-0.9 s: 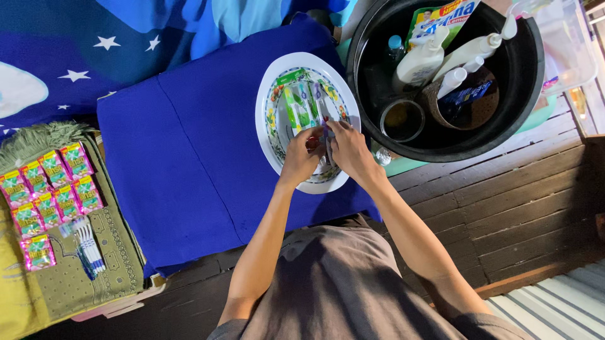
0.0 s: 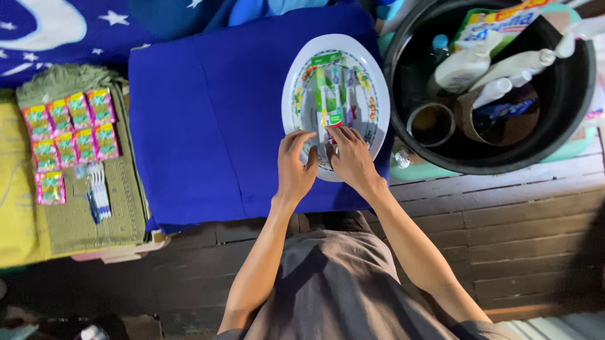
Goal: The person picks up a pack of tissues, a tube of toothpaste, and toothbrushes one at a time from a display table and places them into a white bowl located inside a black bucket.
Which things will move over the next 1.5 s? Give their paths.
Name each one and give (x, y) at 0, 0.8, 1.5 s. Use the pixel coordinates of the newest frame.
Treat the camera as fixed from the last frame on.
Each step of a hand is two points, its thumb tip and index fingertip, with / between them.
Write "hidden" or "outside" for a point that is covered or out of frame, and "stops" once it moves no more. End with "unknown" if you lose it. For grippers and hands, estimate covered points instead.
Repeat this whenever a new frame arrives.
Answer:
left hand: (313, 149)/(314, 134) (245, 189)/(237, 175) (142, 261)/(129, 253)
right hand: (331, 148)/(328, 127) (257, 175)/(251, 161) (159, 245)/(150, 234)

